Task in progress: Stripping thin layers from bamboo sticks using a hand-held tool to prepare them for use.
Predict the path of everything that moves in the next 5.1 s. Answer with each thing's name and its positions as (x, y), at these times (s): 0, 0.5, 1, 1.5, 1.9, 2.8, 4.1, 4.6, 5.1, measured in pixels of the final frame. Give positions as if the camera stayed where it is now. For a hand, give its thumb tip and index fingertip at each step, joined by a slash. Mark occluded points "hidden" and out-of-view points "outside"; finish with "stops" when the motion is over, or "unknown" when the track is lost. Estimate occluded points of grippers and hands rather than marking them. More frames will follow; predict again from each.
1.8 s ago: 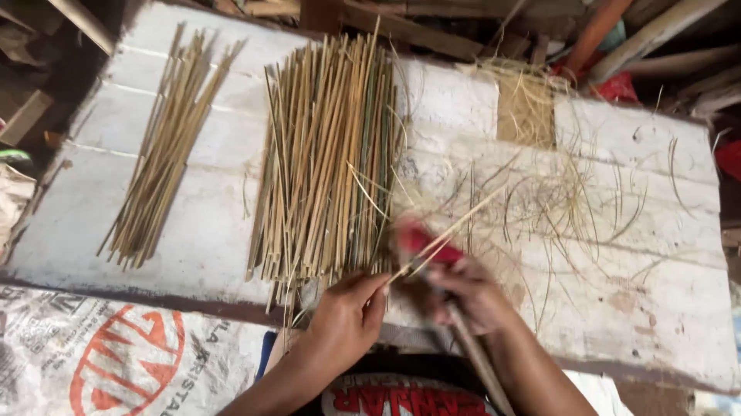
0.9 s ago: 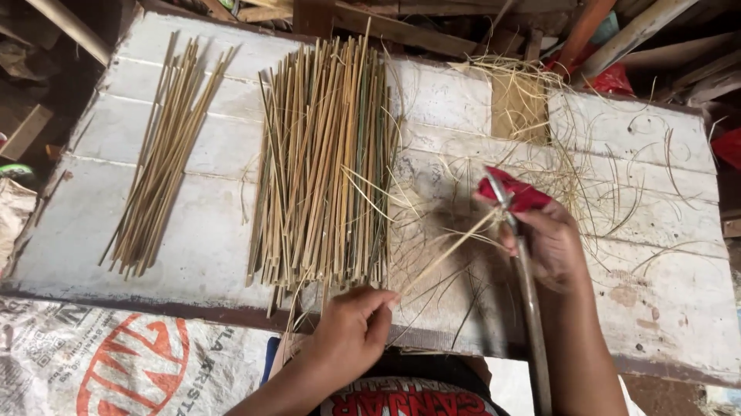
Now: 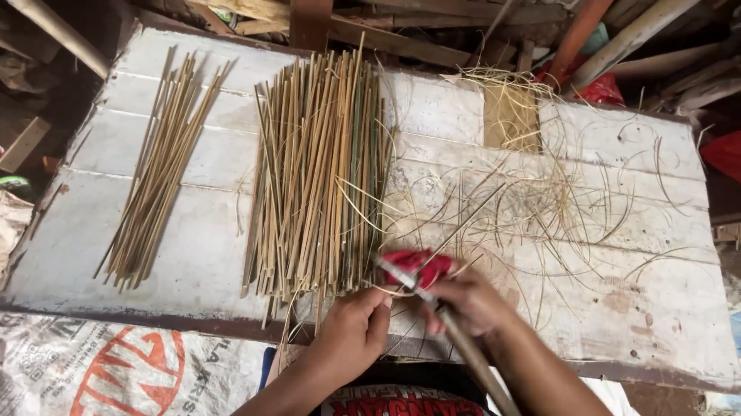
long-handled knife: (459, 335) (464, 333) (476, 328) (480, 325) (463, 334) (515, 292) (447, 267) (341, 203) (365, 189)
thin bamboo stick: (434, 254) (443, 244) (433, 251) (434, 254) (391, 284) (379, 280) (293, 205) (159, 140) hidden
left hand: (387, 303)/(397, 303) (387, 307)/(404, 298) (378, 312)/(396, 313) (373, 304)/(389, 316) (384, 296)/(394, 296) (373, 291)/(377, 287) (290, 225)/(290, 226) (179, 142)/(177, 140) (261, 161)/(253, 160)
right hand: (414, 289)/(393, 266) (422, 279)/(392, 254) (424, 268)/(410, 241) (440, 265)/(415, 237) (425, 279)/(414, 252) (504, 219)/(487, 170) (400, 188)/(400, 202) (237, 117)/(238, 113) (286, 104)/(286, 98)

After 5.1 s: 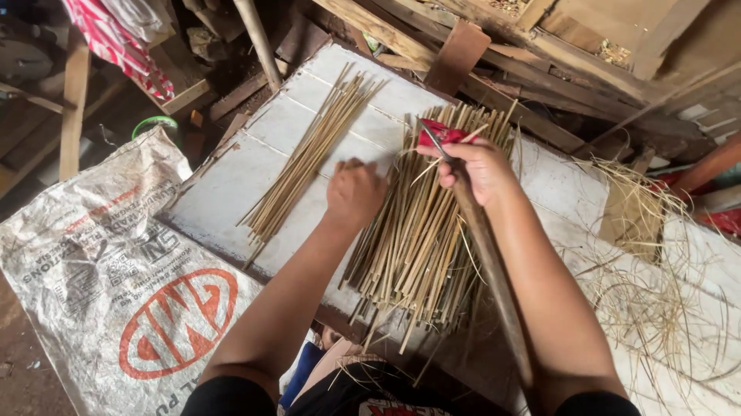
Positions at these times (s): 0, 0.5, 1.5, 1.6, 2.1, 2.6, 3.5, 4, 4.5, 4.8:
long-handled knife: (483, 240) (605, 367) outside outside outside outside outside outside outside outside
thin bamboo stick: hidden (400, 151) (655, 325) (660, 322) (684, 305) (680, 303) outside outside outside (698, 337)
clump of bamboo shavings: (637, 306) (637, 306) (637, 306) (637, 306) (656, 315) (672, 275) (678, 258) (632, 157) hidden hidden
left hand: (382, 180)/(375, 177) (379, 178)/(377, 184) (520, 260)/(515, 232) (562, 378)/(533, 318) (594, 305)/(561, 281) (581, 327)/(582, 279) (533, 325)/(530, 320) (519, 165)/(522, 152) (528, 193)/(533, 187) (545, 279)/(534, 292)
right hand: (443, 145)/(443, 140) (596, 293)/(595, 240) outside outside outside outside outside outside outside (682, 368)/(659, 320)

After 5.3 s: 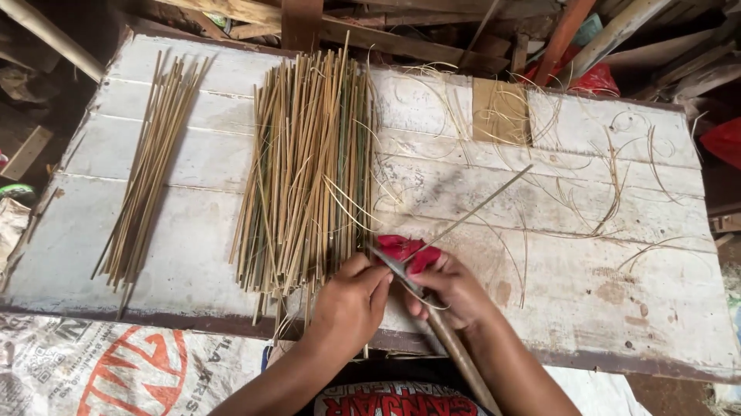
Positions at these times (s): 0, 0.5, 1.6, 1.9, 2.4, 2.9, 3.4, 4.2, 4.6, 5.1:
long-handled knife: (446, 335) (532, 308) (573, 302) (455, 340) (486, 338) (566, 281) (548, 288) (465, 339) (556, 284) (483, 323)
thin bamboo stick: (446, 231) (435, 229) (451, 254) (462, 221) (452, 234) (429, 235) (450, 245) (442, 235) (441, 240) (423, 204)
left hand: (388, 275)/(392, 276) (358, 293)/(365, 287) (363, 303)/(373, 291) (389, 286)/(396, 278) (381, 304)/(387, 302) (359, 306)/(368, 289) (365, 324)/(379, 301) (378, 306)/(395, 304) (365, 315)/(371, 308) (358, 288)/(365, 281)
right hand: (406, 278)/(402, 276) (514, 236)/(524, 159) (557, 204)/(539, 178) (412, 283)/(391, 256) (465, 233)/(445, 215) (573, 178)/(535, 166) (542, 187)/(517, 177) (429, 285)/(435, 300) (559, 191)/(537, 166) (465, 241)/(445, 206)

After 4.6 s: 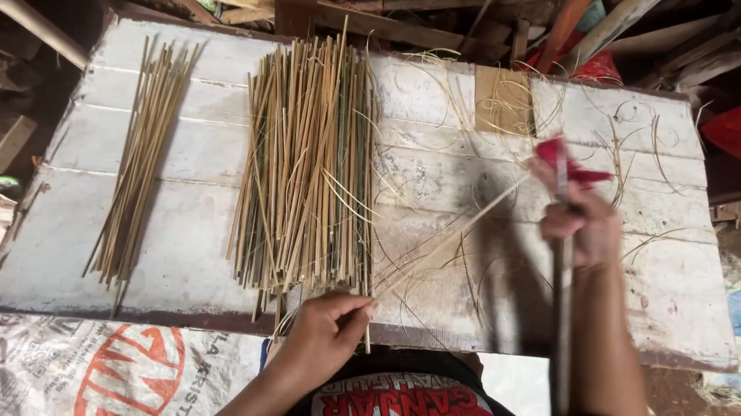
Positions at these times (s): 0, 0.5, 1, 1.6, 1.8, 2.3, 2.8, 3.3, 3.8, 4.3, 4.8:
long-handled knife: (563, 283) (491, 323) (534, 305) (457, 331) (479, 318) (478, 323) (477, 329) (466, 341) (510, 318) (505, 321) (507, 314)
thin bamboo stick: (447, 239) (429, 202) (443, 223) (445, 221) (437, 234) (373, 288) (380, 291) (382, 304) (289, 167) (299, 211) (391, 267)
left hand: (370, 316)/(376, 309) (363, 288)/(370, 282) (359, 299)/(365, 289) (367, 285)/(371, 275) (362, 293)/(366, 292) (365, 296)/(371, 294) (375, 304)/(379, 306) (378, 316)/(384, 320) (290, 180)/(314, 163) (291, 215)/(293, 208) (282, 301)/(285, 272)
right hand: (568, 189)/(544, 162) (472, 241)/(451, 204) (512, 198)/(508, 155) (413, 266)/(403, 244) (442, 248)/(421, 223) (446, 246)/(434, 230) (448, 260)/(442, 241) (435, 281)/(408, 252) (508, 256)/(492, 235) (524, 243)/(473, 231) (497, 250)/(479, 238)

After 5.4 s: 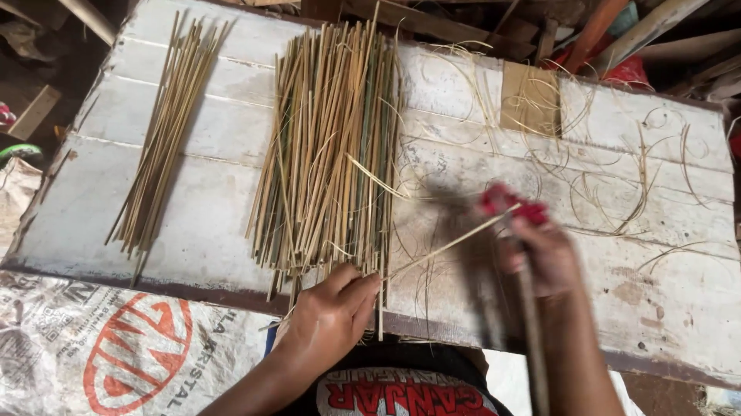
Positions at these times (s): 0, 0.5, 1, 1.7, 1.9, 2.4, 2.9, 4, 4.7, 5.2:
long-handled knife: (528, 306) (525, 313) (463, 328) (528, 303) (481, 325) (499, 323) (530, 310) (467, 323) (547, 286) (530, 298)
thin bamboo stick: (399, 270) (449, 245) (455, 241) (452, 248) (455, 238) (450, 236) (445, 244) (449, 238) (447, 253) (441, 261)
left hand: (371, 288)/(378, 280) (385, 275)/(391, 277) (391, 278)/(388, 277) (404, 279)/(397, 274) (404, 269)/(402, 261) (399, 276)/(399, 278) (390, 293)/(397, 292) (391, 283)/(408, 267) (385, 308)/(401, 288) (379, 307)/(393, 296)
right hand: (512, 226)/(493, 190) (505, 233)/(483, 200) (430, 272)/(420, 271) (518, 221)/(501, 223) (452, 259)/(435, 236) (472, 253)/(477, 196) (522, 230)/(498, 222) (431, 268)/(416, 264) (534, 195)/(514, 169) (511, 224)/(496, 216)

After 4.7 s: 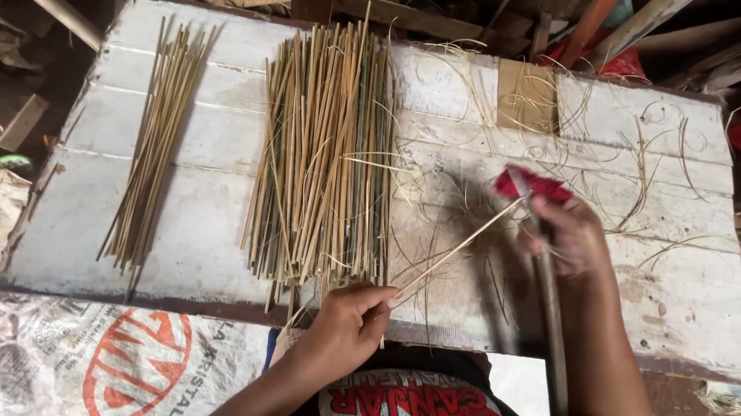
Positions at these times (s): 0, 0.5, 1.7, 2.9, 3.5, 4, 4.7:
long-handled knife: (549, 289) (531, 302) (452, 334) (541, 287) (520, 301) (496, 310) (476, 317)
thin bamboo stick: (446, 257) (440, 265) (383, 279) (421, 263) (406, 267) (334, 312) (324, 319)
left hand: (385, 315)/(400, 294) (379, 314)/(393, 301) (382, 281)/(388, 286) (345, 306)/(352, 306) (318, 307)/(321, 309) (365, 295)/(368, 298) (373, 293)/(374, 295)
right hand: (533, 197)/(512, 170) (510, 227)/(495, 218) (412, 284)/(400, 280) (535, 210)/(516, 173) (500, 232)/(480, 203) (476, 236)/(459, 185) (450, 254)/(430, 226)

